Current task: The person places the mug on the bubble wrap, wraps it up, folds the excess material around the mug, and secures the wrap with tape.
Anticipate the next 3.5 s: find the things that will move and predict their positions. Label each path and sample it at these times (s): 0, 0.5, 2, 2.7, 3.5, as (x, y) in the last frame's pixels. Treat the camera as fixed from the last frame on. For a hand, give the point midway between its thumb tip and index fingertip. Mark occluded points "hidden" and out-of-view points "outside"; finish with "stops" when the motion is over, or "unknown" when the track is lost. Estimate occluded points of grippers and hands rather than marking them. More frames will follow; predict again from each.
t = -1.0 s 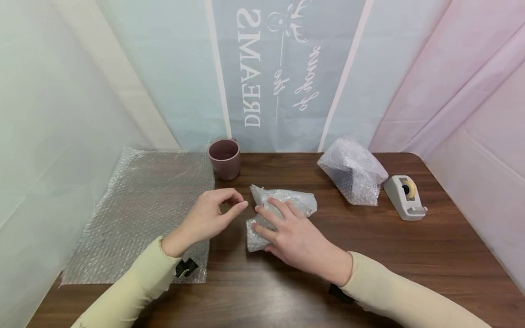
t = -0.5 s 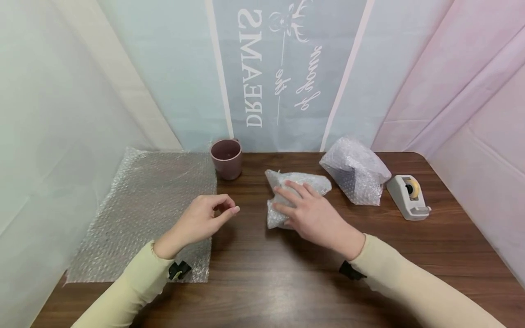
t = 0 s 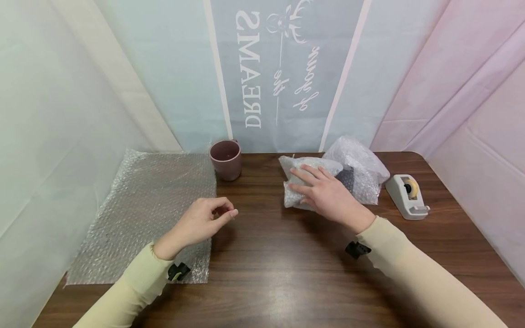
bubble-wrapped bundle: (310, 181) (316, 175) (321, 177) stops
bubble wrap sheet: (152, 214) (152, 214) (191, 247) (234, 249) (266, 258)
left hand: (238, 216) (231, 217) (234, 244) (267, 249) (227, 168)
right hand: (299, 194) (306, 187) (310, 225) (288, 244) (319, 237)

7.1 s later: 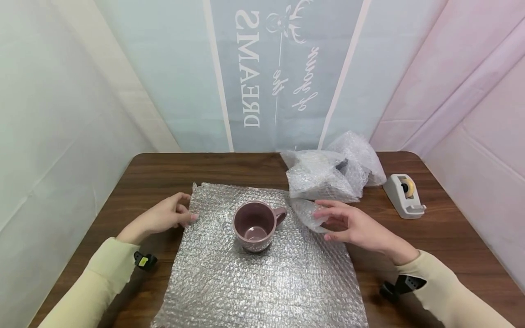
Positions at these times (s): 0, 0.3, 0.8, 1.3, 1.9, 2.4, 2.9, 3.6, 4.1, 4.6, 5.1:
bubble wrap sheet: (262, 256) (261, 255) (261, 255) (259, 256) (257, 254) (266, 248) (267, 247) (265, 244) (267, 244) (268, 244) (266, 239)
left hand: (196, 207) (189, 235) (179, 266) (180, 277) (184, 253) (211, 229) (221, 224) (239, 243) (252, 256) (253, 255) (263, 261)
right hand: (324, 229) (319, 234) (313, 219) (289, 213) (274, 224) (276, 232) (278, 222) (277, 227) (295, 224) (325, 327) (304, 267)

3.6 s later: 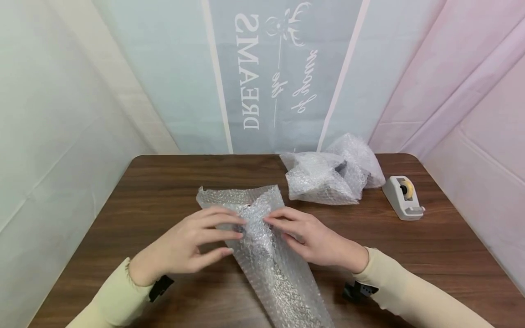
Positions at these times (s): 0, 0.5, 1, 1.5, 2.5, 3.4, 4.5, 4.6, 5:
bubble wrap sheet: (265, 247) (267, 246) (267, 246) (265, 242) (257, 229) (253, 229) (248, 229) stops
left hand: (239, 246) (252, 258) (253, 257) (263, 263) (248, 231) (249, 237) (219, 189) (221, 186) (232, 190)
right hand: (276, 229) (294, 226) outside (303, 270) (274, 205) (263, 245) stops

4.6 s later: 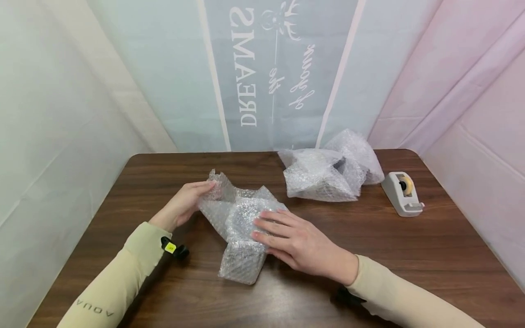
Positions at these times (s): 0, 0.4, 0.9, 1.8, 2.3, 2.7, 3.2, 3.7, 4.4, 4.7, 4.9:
bubble wrap sheet: (245, 227) (243, 228) (253, 233) (258, 232) (254, 230) stops
piece of clear tape: hidden hidden hidden hidden hidden hidden (411, 186) (420, 208) (394, 216) (370, 221) (343, 215)
left hand: (218, 184) (229, 189) (254, 221) (260, 241) (248, 242) stops
right hand: (263, 246) (263, 246) (265, 244) (350, 198) (420, 191) (419, 193) (423, 192) (430, 214) (401, 221) (371, 215) (345, 211)

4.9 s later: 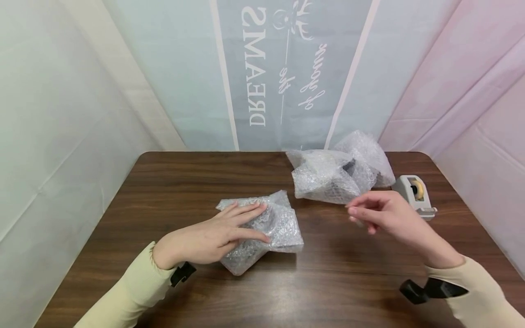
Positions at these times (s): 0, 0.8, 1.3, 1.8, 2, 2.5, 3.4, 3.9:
bubble wrap sheet: (262, 229) (263, 231) (264, 232) (263, 231) (264, 231) (260, 231) (261, 211) (255, 180)
piece of clear tape: (353, 218) (269, 209) (273, 209) (277, 210) (277, 210) hidden hidden hidden
left hand: (256, 242) (257, 243) (258, 245) (258, 244) (258, 244) (265, 245) (267, 220) (262, 185)
right hand: (354, 213) (276, 213) (281, 214) (285, 214) (286, 215) (306, 214) (335, 239) (332, 242)

